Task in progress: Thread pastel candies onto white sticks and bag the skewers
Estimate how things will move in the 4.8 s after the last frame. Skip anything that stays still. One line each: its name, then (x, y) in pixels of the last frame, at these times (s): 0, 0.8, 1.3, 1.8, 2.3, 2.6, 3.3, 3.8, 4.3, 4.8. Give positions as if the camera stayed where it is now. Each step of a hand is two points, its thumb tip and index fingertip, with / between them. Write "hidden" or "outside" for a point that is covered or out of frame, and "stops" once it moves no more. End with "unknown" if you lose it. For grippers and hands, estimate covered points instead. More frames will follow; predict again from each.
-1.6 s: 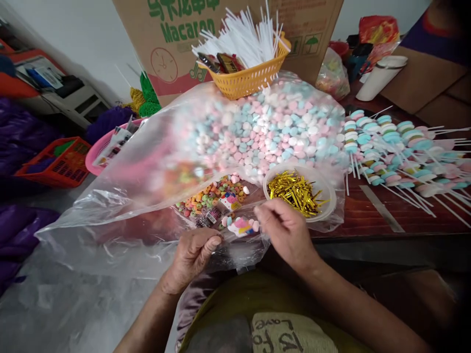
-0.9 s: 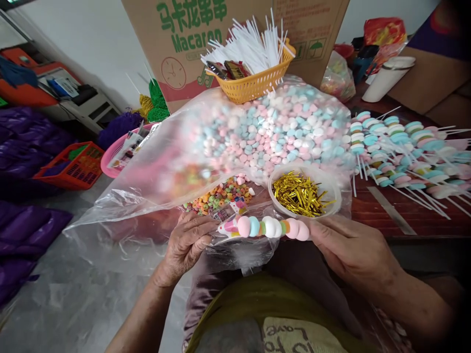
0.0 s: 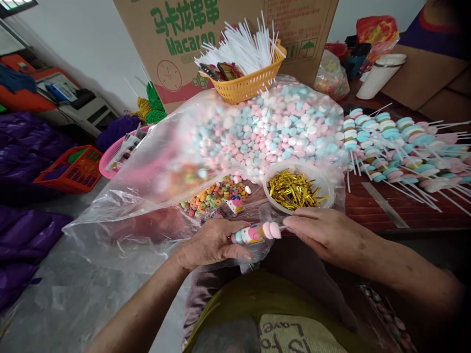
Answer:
pink-ended candy skewer: (252, 234) (236, 237) (240, 229) (236, 232) (246, 237) (249, 247) (253, 232) (247, 256) (240, 271) (262, 249)
clear printed candy sleeve: (237, 237) (226, 239) (229, 229) (230, 233) (237, 240) (245, 248) (252, 236) (247, 259) (239, 273) (262, 251)
left hand: (254, 256)/(254, 238) (257, 248)/(263, 206) (229, 231)/(221, 227) (263, 241)/(256, 219) (240, 272)/(242, 260) (243, 292)/(233, 271) (274, 242)/(261, 249) (272, 247)/(266, 269) (268, 264)/(258, 271) (258, 245)/(266, 244)
right hand: (295, 227)/(296, 237) (271, 231)/(276, 239) (296, 223)/(302, 235) (273, 224)/(281, 235) (296, 217)/(305, 230) (287, 227)/(292, 236) (265, 215)/(254, 189) (260, 236)/(268, 247) unknown

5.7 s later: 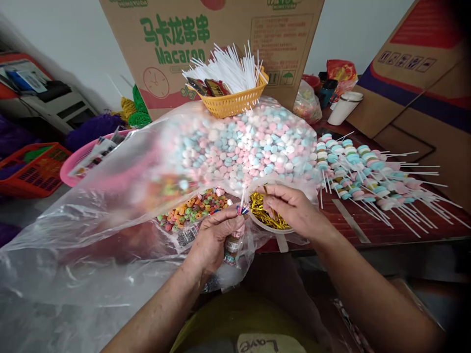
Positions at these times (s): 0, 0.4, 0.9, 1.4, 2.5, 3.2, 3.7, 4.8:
pink-ended candy skewer: (234, 240) (230, 240) (232, 262) (226, 286) (193, 270) hidden hidden hidden
clear printed candy sleeve: (233, 243) (231, 244) (231, 267) (224, 293) (193, 271) hidden hidden hidden
gold twist tie: hidden (257, 221) (228, 229) (235, 257) (193, 263) hidden hidden hidden
clear printed candy sleeve: (193, 231) (193, 231) (193, 231) (193, 231) (193, 231) (193, 231) (210, 232) (277, 207)
left hand: (245, 220)/(242, 218) (240, 218)/(234, 225) (239, 236)/(245, 246) (234, 255)/(241, 240) (193, 265)/(207, 259) (249, 256)/(249, 242) (207, 223)/(213, 223) unknown
right hand: (264, 201)/(257, 197) (263, 222)/(257, 226) (242, 235)/(233, 202) (234, 262)/(236, 267) (198, 268)/(206, 282) unknown

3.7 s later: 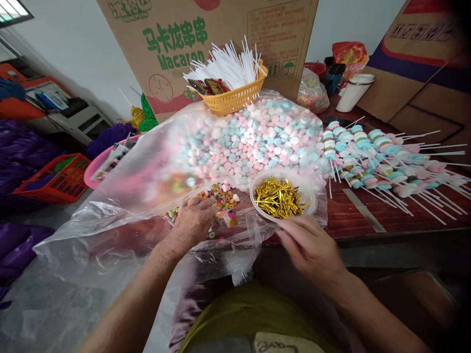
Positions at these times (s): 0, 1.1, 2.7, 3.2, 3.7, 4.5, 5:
clear printed candy sleeve: (216, 222) (270, 197) (237, 219) (234, 225) (238, 243) (240, 251) (230, 253)
blue-ended candy skewer: hidden hidden hidden (297, 209) (271, 232) (261, 245) (253, 246)
right hand: (285, 234)/(277, 227) (276, 177)/(291, 195) (377, 153)/(373, 159) (361, 207)/(334, 211) (306, 222)/(305, 232) (298, 234)/(302, 243) (286, 238)/(287, 246)

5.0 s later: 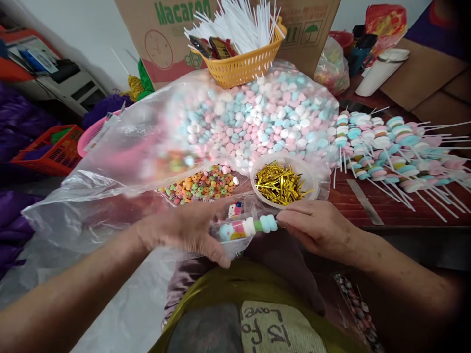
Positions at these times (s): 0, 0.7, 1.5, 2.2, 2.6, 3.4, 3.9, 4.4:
clear printed candy sleeve: (224, 232) (225, 234) (228, 238) (230, 237) (221, 221) (221, 241) (225, 235) (221, 217)
blue-ended candy skewer: (249, 227) (241, 233) (244, 232) (237, 237) (229, 221) (228, 239) (230, 234) (227, 218)
left hand: (238, 255)/(246, 215) (232, 261)/(229, 244) (237, 284)/(229, 252) (247, 275)/(247, 248) (235, 235)/(226, 216) (220, 293)/(232, 263) (239, 267)/(239, 246) (235, 215)/(233, 215)
right hand: (283, 222)/(283, 229) (281, 231)/(279, 237) (287, 222)/(274, 223) (272, 227)/(274, 236) (274, 222)/(288, 235) (279, 221)/(272, 224) (273, 226)/(269, 231) (266, 229)/(280, 244)

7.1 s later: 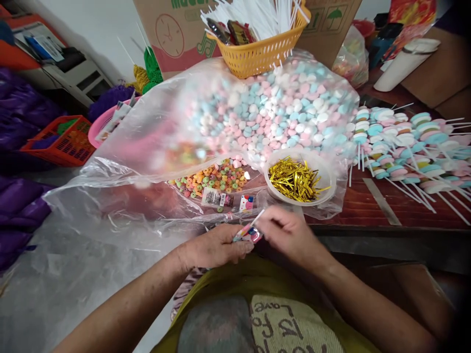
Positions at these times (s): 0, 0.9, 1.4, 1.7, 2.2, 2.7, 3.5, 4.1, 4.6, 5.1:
clear printed candy sleeve: (241, 238) (261, 231) (241, 218) (244, 223) (248, 224) (235, 233) (231, 196) (343, 241) hidden hidden
blue-ended candy skewer: (242, 235) (262, 230) (241, 215) (245, 219) (249, 221) (237, 230) (231, 198) (341, 243) hidden hidden
gold twist tie: hidden hidden hidden hidden (256, 198) (240, 202) (231, 206) hidden hidden hidden
clear printed candy sleeve: (227, 200) (227, 200) (227, 200) (227, 200) (227, 200) (227, 200) (227, 200) (227, 200) (234, 194) (262, 188)
left hand: (257, 243)/(246, 253) (253, 227)/(262, 225) (255, 198)/(254, 205) (256, 200)/(255, 207) (257, 196)/(262, 202) (251, 212)/(251, 218) (203, 210)/(204, 199) (277, 237)/(277, 241) (231, 191)/(233, 194) (253, 191)/(247, 192)
right hand: (265, 218)/(266, 228) (270, 223)/(271, 240) (290, 171)/(288, 179) (285, 181)/(285, 187) (265, 201)/(244, 185) (252, 211)/(241, 194) (228, 219)/(232, 233) (321, 259)/(319, 251) (321, 246)/(314, 236) (268, 188)/(272, 199)

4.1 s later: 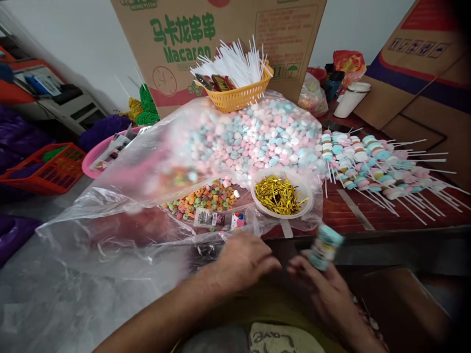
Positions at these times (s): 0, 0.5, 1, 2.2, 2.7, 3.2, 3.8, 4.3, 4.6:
clear printed candy sleeve: (219, 219) (223, 212) (244, 204) (237, 181) (243, 201) (245, 208) (251, 213) (249, 231) (250, 234)
pastel candy skewer with white end: hidden hidden hidden hidden (301, 198) (297, 207) (293, 217) (267, 230) (267, 231)
left hand: (265, 250)/(266, 254) (221, 210)/(223, 213) (239, 208)/(234, 210) (229, 201)/(237, 196) (232, 211)/(241, 205) (234, 217)/(241, 221) (237, 216)/(242, 218) (270, 257)/(262, 242) (268, 268)/(255, 243)
right hand: (308, 268)/(307, 261) (306, 255)/(299, 246) (252, 205)/(256, 214) (348, 149)/(353, 156) (353, 203)/(331, 196) unknown

